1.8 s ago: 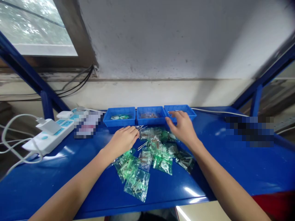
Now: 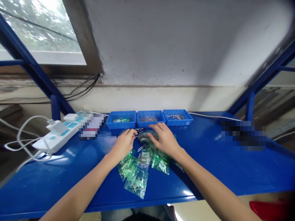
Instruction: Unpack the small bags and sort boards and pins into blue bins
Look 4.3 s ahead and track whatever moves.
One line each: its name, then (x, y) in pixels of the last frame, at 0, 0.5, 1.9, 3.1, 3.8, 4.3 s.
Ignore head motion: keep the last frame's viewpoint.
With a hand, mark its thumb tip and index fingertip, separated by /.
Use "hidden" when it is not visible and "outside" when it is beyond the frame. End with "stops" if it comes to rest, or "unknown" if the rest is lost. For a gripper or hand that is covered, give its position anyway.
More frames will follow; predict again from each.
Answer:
green circuit board bag: (129, 156) (129, 156) (129, 156) (129, 156) (129, 156) (133, 143)
clear bag of pins: hidden hidden (123, 135) (144, 134) hidden hidden
left hand: (133, 136)/(137, 136) (139, 136)/(139, 136) (125, 134)/(125, 133) (141, 140)/(146, 139) (127, 149)/(128, 137) (128, 139)/(132, 142)
right hand: (151, 133)/(150, 127) (147, 138)/(146, 139) (171, 119)/(175, 112) (147, 130)/(147, 134) (152, 130)/(151, 127) (140, 136)/(139, 137)

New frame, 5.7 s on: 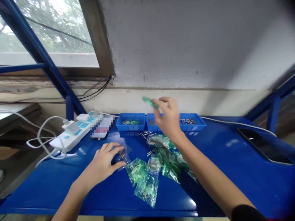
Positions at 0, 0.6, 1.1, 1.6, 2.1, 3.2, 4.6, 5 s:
green circuit board bag: (140, 168) (140, 168) (140, 168) (140, 168) (140, 168) (140, 168) (140, 168) (142, 157)
clear bag of copper pins: (124, 152) (160, 141) (161, 135) (157, 138) (174, 115) hidden hidden hidden
clear bag of copper pins: (121, 163) (121, 163) (121, 163) (125, 155) (127, 150) (154, 151) (161, 126) (158, 122)
left hand: (124, 158)/(125, 148) (152, 143)/(152, 144) (151, 143)/(155, 146) (149, 144)/(153, 144) (128, 152)/(129, 146) (151, 151)/(152, 153) (148, 158)/(153, 148) (139, 154)/(137, 151)
right hand: (157, 112)/(154, 104) (158, 134)/(155, 138) (162, 140)/(160, 139) (156, 141)/(155, 144) (181, 125)/(180, 117) (154, 146)/(154, 147) (175, 130)/(174, 127) (167, 131)/(165, 126)

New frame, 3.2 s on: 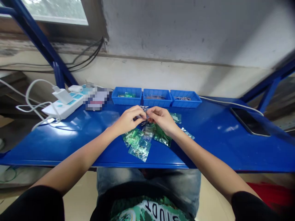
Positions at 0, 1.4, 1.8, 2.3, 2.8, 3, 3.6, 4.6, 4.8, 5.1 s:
green circuit board bag: (140, 147) (140, 147) (140, 147) (140, 147) (140, 147) (140, 147) (140, 147) (140, 147) (140, 147) (137, 134)
green circuit board bag: (130, 139) (130, 139) (130, 139) (130, 139) (130, 139) (130, 139) (140, 112) (147, 105) (162, 63) hidden
green circuit board bag: (134, 135) (134, 135) (135, 125) (150, 108) (144, 111) (160, 85) hidden hidden hidden hidden
clear bag of copper pins: (146, 115) (154, 90) (153, 93) hidden hidden hidden hidden hidden hidden hidden
left hand: (144, 118)/(145, 119) (140, 123)/(146, 115) (132, 121)/(130, 119) (142, 117)/(146, 117) (139, 116)/(143, 115) (138, 134)/(144, 123) (133, 111)/(136, 108) (142, 124)/(145, 117) (143, 144)/(145, 132) (138, 129)/(139, 126)
right hand: (146, 113)/(147, 114) (169, 94)/(168, 91) (161, 101)/(160, 97) (152, 110)/(152, 101) (146, 109)/(145, 114) (161, 89)/(163, 86) (147, 108)/(142, 110) (153, 102)/(153, 103) (159, 80)/(157, 77) (144, 99)/(143, 98)

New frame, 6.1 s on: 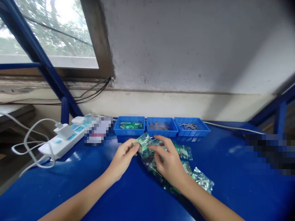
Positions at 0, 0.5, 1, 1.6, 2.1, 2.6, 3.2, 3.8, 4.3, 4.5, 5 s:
clear bag of copper pins: (154, 180) (154, 180) (154, 180) (152, 149) (152, 150) (152, 153) (178, 119) hidden hidden hidden hidden
clear bag of copper pins: hidden hidden hidden hidden hidden hidden (151, 149) (151, 147) (151, 141) (152, 145) (183, 113)
clear bag of pins: hidden hidden hidden hidden hidden (150, 168) (150, 168) (150, 168) (150, 168) (150, 168) (145, 164)
left hand: (139, 144)/(142, 145) (142, 148)/(147, 151) (140, 138)/(139, 128) (149, 147)/(151, 157) (146, 153)/(150, 151) (145, 148)/(150, 153) (151, 155)/(151, 145) (145, 151)/(149, 156) (146, 146)/(146, 150) (146, 150)/(148, 151) (147, 167)/(146, 160)
right hand: (157, 151)/(149, 147) (156, 152)/(145, 145) (167, 146)/(165, 137) (163, 153)/(153, 149) (157, 158)/(152, 151) (162, 155)/(155, 153) (178, 130)/(176, 126) (154, 147)/(152, 143) (155, 151)/(151, 149) (153, 146)/(151, 151) (187, 124)/(184, 116)

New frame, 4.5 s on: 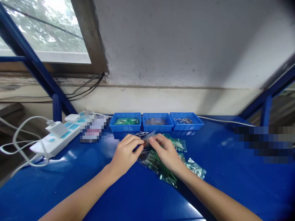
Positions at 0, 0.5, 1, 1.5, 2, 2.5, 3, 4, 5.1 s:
clear bag of copper pins: (148, 139) (177, 106) hidden hidden hidden hidden hidden hidden hidden
clear bag of pins: (145, 159) (141, 157) (144, 146) (146, 139) (211, 101) hidden hidden hidden hidden
green circuit board bag: hidden hidden hidden hidden (162, 141) hidden hidden (152, 141) (153, 132)
left hand: (142, 144)/(144, 145) (144, 160)/(142, 153) (140, 148)/(145, 151) (140, 142)/(143, 141) (149, 146)/(149, 139) (144, 144)/(149, 142) (141, 140)/(144, 140) (147, 142)/(149, 140) (146, 142)/(151, 137)
right hand: (149, 139)/(147, 145) (181, 116)/(178, 109) (147, 142)/(149, 145) (149, 142)/(145, 143) (195, 114)/(195, 103) (152, 135)/(153, 133) (151, 142)/(147, 140) (156, 135)/(154, 133) (156, 132)/(153, 139)

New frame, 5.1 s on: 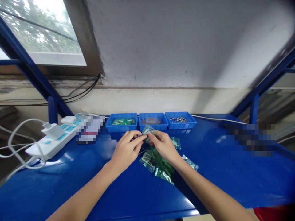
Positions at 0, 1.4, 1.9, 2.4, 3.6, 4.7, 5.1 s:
clear bag of copper pins: hidden (150, 139) (150, 136) (152, 129) hidden hidden hidden
green circuit board bag: (148, 161) (148, 161) (148, 161) (148, 161) (145, 154) (144, 85) (148, 90)
left hand: (141, 142)/(147, 137) (173, 177)/(183, 176) unknown
right hand: (151, 131)/(148, 138) (154, 134)/(156, 137) (154, 135)/(157, 135) (159, 134)/(159, 134) (162, 135)/(159, 128) (153, 98)/(147, 96) (153, 96)/(146, 96)

